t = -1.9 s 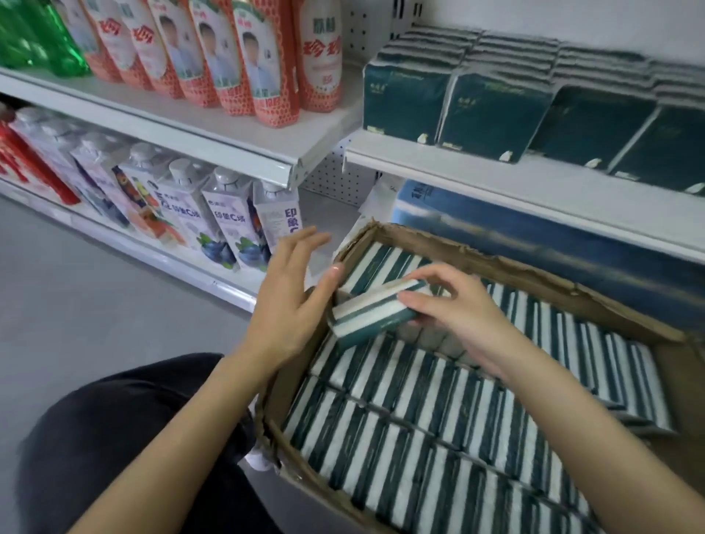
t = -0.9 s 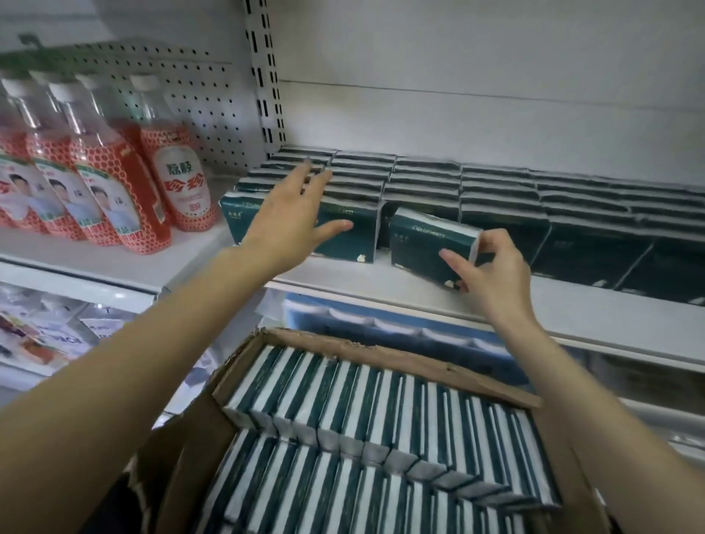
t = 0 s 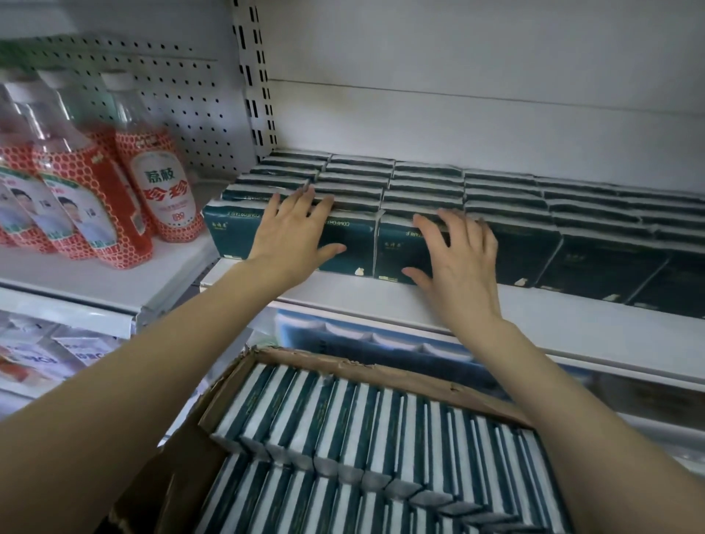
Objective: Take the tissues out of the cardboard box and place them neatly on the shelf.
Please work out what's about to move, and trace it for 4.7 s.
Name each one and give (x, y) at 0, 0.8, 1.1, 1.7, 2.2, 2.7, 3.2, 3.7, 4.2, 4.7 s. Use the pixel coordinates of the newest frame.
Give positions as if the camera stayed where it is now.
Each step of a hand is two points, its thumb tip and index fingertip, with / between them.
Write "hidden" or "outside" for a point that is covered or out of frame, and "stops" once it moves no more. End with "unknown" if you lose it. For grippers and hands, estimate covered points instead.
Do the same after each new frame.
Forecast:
green and white tissue pack: hidden (392, 524) (392, 524) (413, 498) (412, 523) outside outside (569, 449) (601, 334) (548, 277)
left hand: (343, 240)/(328, 188) (359, 487)/(351, 426) (379, 480)/(368, 418) (386, 506)/(376, 430) (389, 524)/(375, 431) (353, 486)/(350, 446) (405, 468)/(404, 400) (459, 362)/(493, 348) (468, 245)/(501, 265) (469, 272)/(459, 199)
right hand: (411, 271)/(424, 221) (375, 433)/(387, 381) (384, 436)/(395, 383) (390, 432)/(404, 391) (407, 450)/(406, 427) (409, 438)/(420, 442) (450, 366)/(453, 369) (513, 350)/(507, 326) (576, 315)/(566, 284) (534, 299)/(578, 247)

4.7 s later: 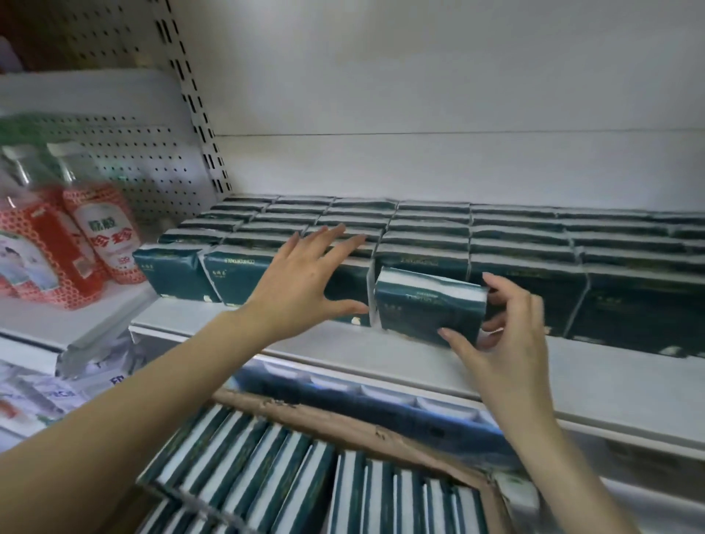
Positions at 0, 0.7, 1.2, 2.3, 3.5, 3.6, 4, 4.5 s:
green and white tissue pack: (348, 492) (348, 492) (348, 492) outside (403, 392) (425, 374) (541, 354) (529, 317)
left hand: (369, 305)/(361, 231) (383, 298)/(364, 236) (327, 524)/(314, 453) outside/(302, 494) (341, 467)/(332, 378) (356, 458)/(348, 364) (490, 364)/(484, 318) (484, 316)/(459, 237)
right hand: (441, 333)/(478, 274) (451, 311)/(486, 272) (338, 511)/(335, 450) (333, 527)/(325, 506) (468, 362)/(470, 347) (491, 360)/(501, 328) (560, 353)/(592, 310) (550, 326)/(599, 286)

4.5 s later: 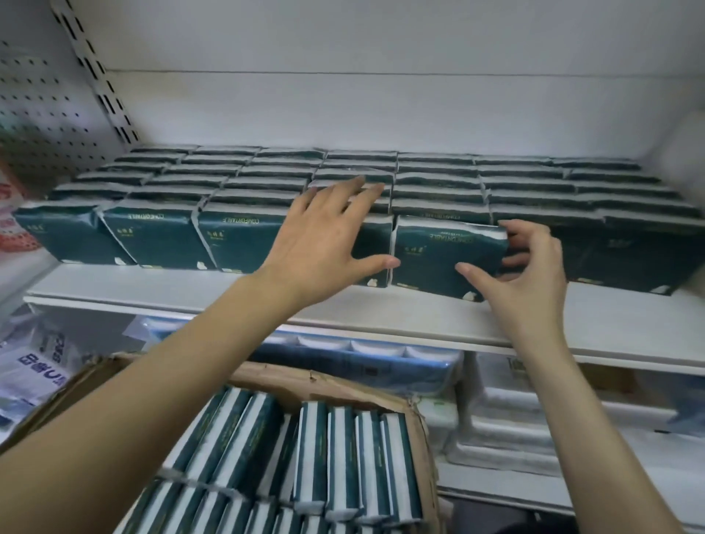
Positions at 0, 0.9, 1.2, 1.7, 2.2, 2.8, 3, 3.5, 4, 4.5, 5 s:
green and white tissue pack: (312, 455) (312, 455) (312, 455) (312, 455) (302, 472) (296, 493) (290, 471) (315, 373) (463, 295) (573, 285) (543, 264)
left hand: (399, 256)/(378, 181) (395, 251)/(368, 181) (321, 374)/(312, 317) (263, 475)/(250, 427) (259, 479)/(250, 419) (229, 492)/(238, 434) (228, 490)/(241, 431) (277, 443)/(257, 371) (425, 308)/(392, 242) (490, 252)/(467, 181) (506, 266)/(493, 188)
right hand: (460, 263)/(500, 222) (462, 247)/(499, 217) (339, 345)/(344, 310) (297, 485)/(287, 395) (294, 481)/(273, 400) (281, 448)/(297, 445) (289, 422)/(306, 428) (357, 331)/(359, 342) (491, 308)/(538, 259) (600, 292)/(673, 261) (536, 279)/(610, 232)

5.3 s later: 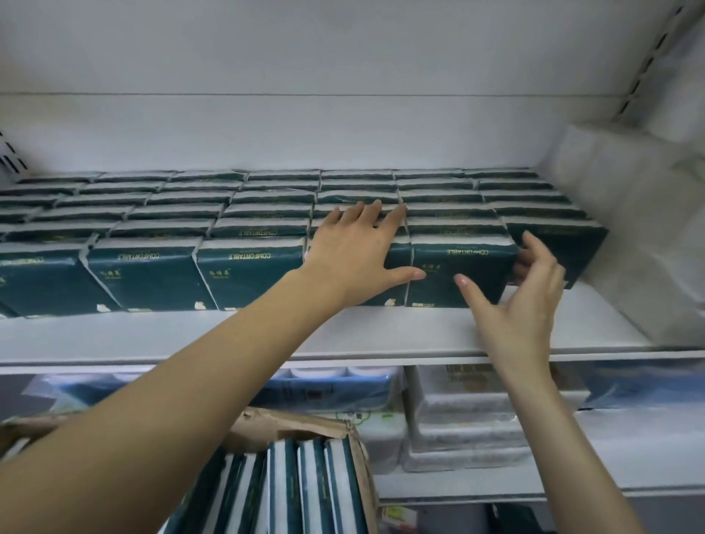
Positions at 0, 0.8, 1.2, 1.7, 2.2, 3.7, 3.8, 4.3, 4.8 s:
green and white tissue pack: (285, 487) (285, 487) (273, 517) outside outside (598, 314) (585, 304) (552, 273) (559, 270)
left hand: (423, 266)/(405, 197) outside/(168, 487) outside/(190, 493) outside/(181, 488) outside/(153, 477) (474, 288)/(438, 230) (452, 278)/(426, 217) (426, 268)/(406, 203) (426, 269)/(403, 199)
right hand: (461, 277)/(524, 232) outside/(250, 453) outside/(241, 446) (237, 517)/(243, 487) (238, 501)/(261, 499) (609, 328)/(623, 292) (601, 316)/(619, 278) (546, 293)/(542, 225) (544, 282)/(551, 204)

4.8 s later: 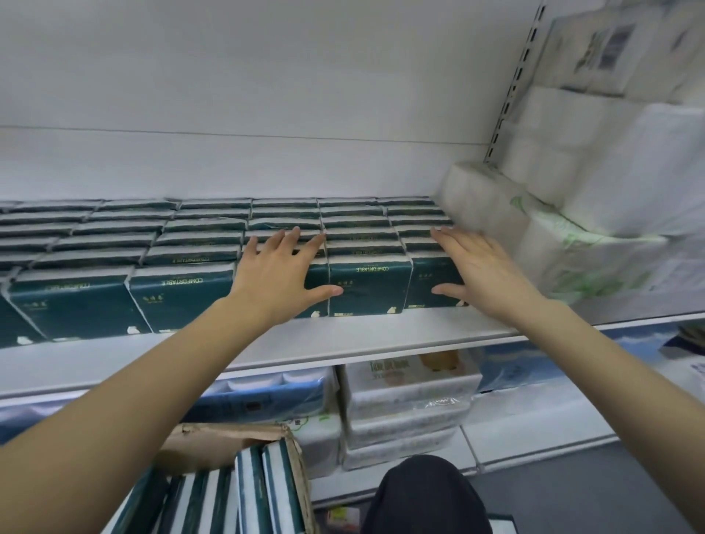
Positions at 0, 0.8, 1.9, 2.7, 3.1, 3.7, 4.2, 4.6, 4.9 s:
green and white tissue pack: (253, 492) (253, 492) outside outside outside outside outside outside outside
left hand: (341, 284)/(321, 226) outside/(2, 388) outside outside outside outside outside outside outside
right hand: (434, 289)/(435, 229) (132, 467)/(118, 392) (110, 528)/(154, 487) (48, 507)/(51, 515) outside outside outside outside outside

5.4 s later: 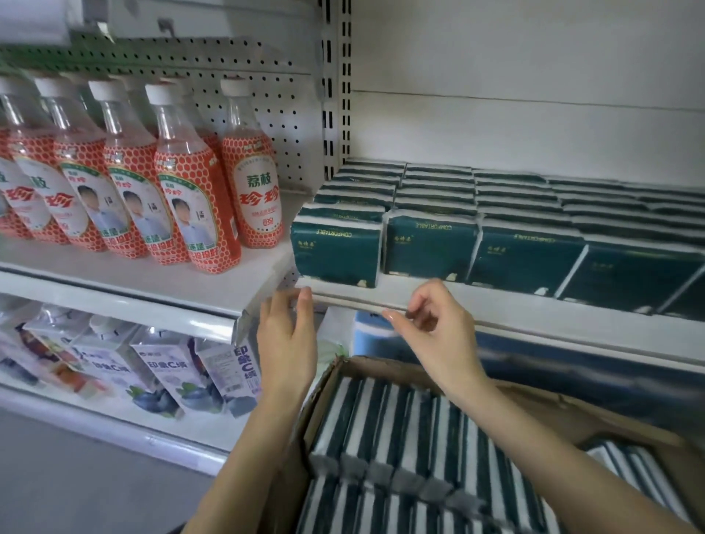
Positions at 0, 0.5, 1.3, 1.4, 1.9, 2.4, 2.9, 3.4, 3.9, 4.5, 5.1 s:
green and white tissue pack: (611, 462) (629, 512) (607, 503) (601, 500) (553, 502) (505, 511) outside outside (523, 473) (472, 286) (440, 274)
left hand: (300, 288)/(309, 295) (359, 392)/(344, 392) (384, 438)/(364, 424) (381, 436)/(360, 422) (380, 428)/(362, 416) (380, 428)/(359, 413) (377, 420)/(357, 410) (378, 426)/(359, 411) (394, 414)/(378, 381) (444, 347)/(417, 282) (332, 259)/(305, 236)
right hand: (385, 314)/(411, 316) (582, 487)/(592, 470) (594, 530)/(593, 444) (589, 526)/(594, 442) (558, 523)/(560, 462) (494, 524)/(513, 444) (510, 506)/(527, 495) (517, 494)/(533, 514) (556, 415)/(573, 440) (536, 255)/(530, 269) (430, 303)/(484, 258)

